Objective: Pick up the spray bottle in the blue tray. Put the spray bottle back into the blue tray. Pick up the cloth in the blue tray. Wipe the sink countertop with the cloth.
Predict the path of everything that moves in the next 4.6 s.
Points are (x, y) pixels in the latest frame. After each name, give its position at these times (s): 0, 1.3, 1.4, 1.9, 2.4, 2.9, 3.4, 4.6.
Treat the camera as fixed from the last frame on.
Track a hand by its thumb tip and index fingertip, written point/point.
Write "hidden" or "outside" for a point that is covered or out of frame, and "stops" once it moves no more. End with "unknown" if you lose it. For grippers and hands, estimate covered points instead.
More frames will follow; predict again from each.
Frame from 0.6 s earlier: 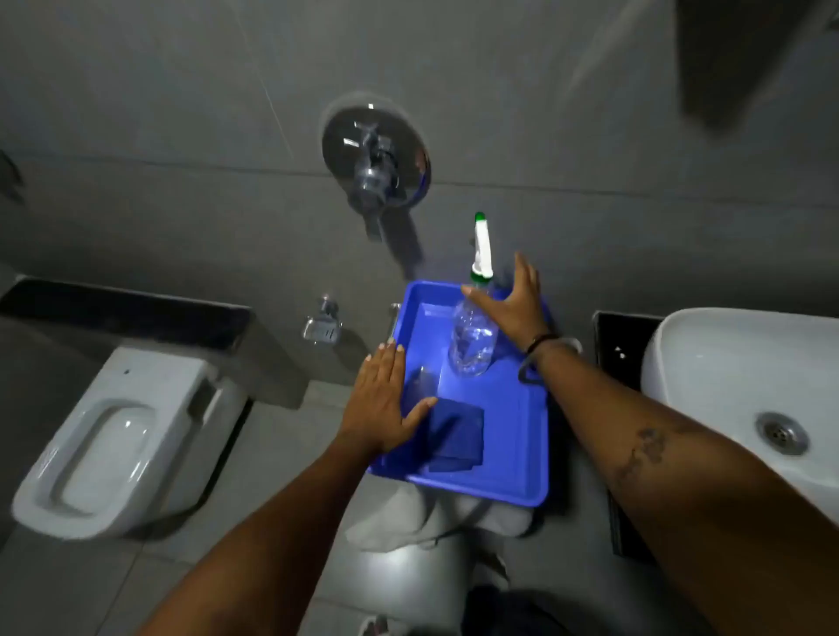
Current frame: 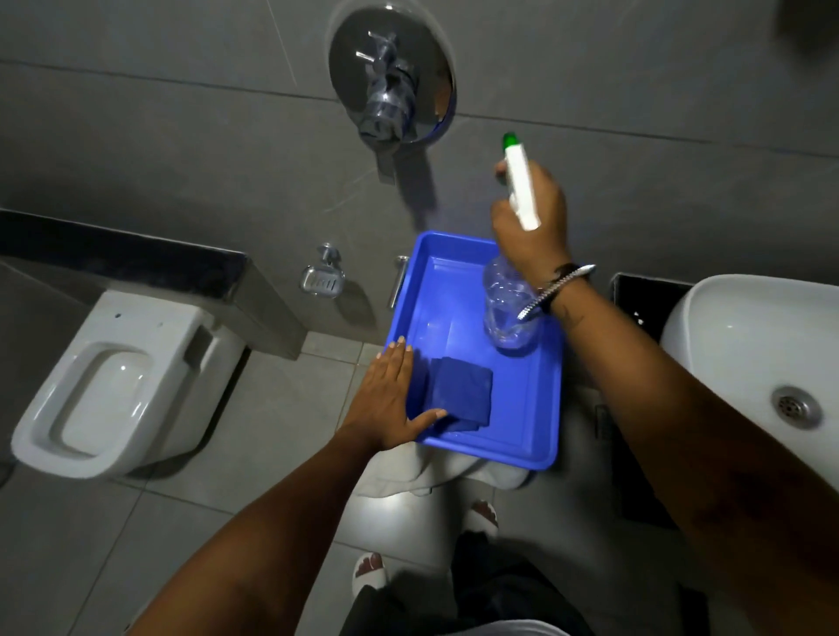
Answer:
clear spray bottle with white and green trigger: (513, 271) (525, 531) (526, 533) (542, 377) (489, 273) stops
folded blue cloth: (458, 392) (458, 392) (458, 392) (458, 392) (458, 392) (460, 395) (456, 398) (585, 456)
left hand: (442, 410)/(407, 348) (435, 436)/(396, 360) (434, 436)/(395, 360) (436, 436)/(396, 359) (438, 420)/(395, 355) (450, 374)/(426, 363) (451, 387)/(433, 398) (598, 464)/(586, 450)
right hand: (509, 206)/(503, 181) (470, 416)/(471, 411) (471, 415)/(471, 415) (526, 250)/(514, 237) (501, 222)/(502, 202) (488, 354)/(503, 357) (459, 391)/(472, 394) (659, 480)/(663, 489)

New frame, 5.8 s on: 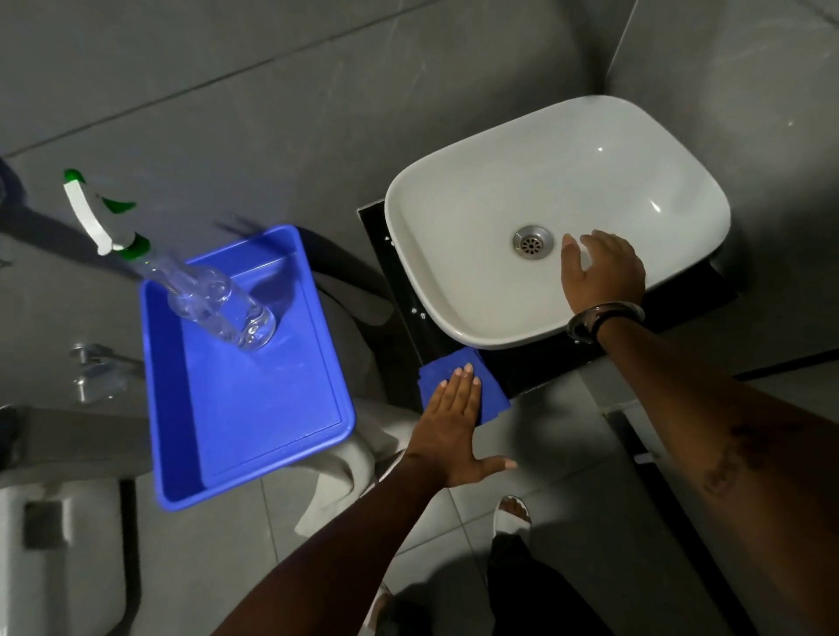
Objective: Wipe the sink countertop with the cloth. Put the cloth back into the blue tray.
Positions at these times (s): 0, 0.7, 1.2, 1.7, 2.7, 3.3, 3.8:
folded blue cloth: (463, 386) (369, 233) (388, 286) (458, 395) (666, 315) (541, 374) (383, 447)
left hand: (513, 460)/(475, 374) (407, 295)/(383, 219) (441, 364)/(408, 275) (510, 474)/(472, 378) (494, 312)/(431, 261) (493, 315)/(431, 266) (337, 424)/(357, 430)
right hand: (569, 243)/(581, 247) (564, 242)/(592, 236) (564, 242)/(591, 236) (540, 341)/(550, 309) (634, 340)/(667, 297) (512, 442)/(524, 370) (387, 446)/(373, 415)

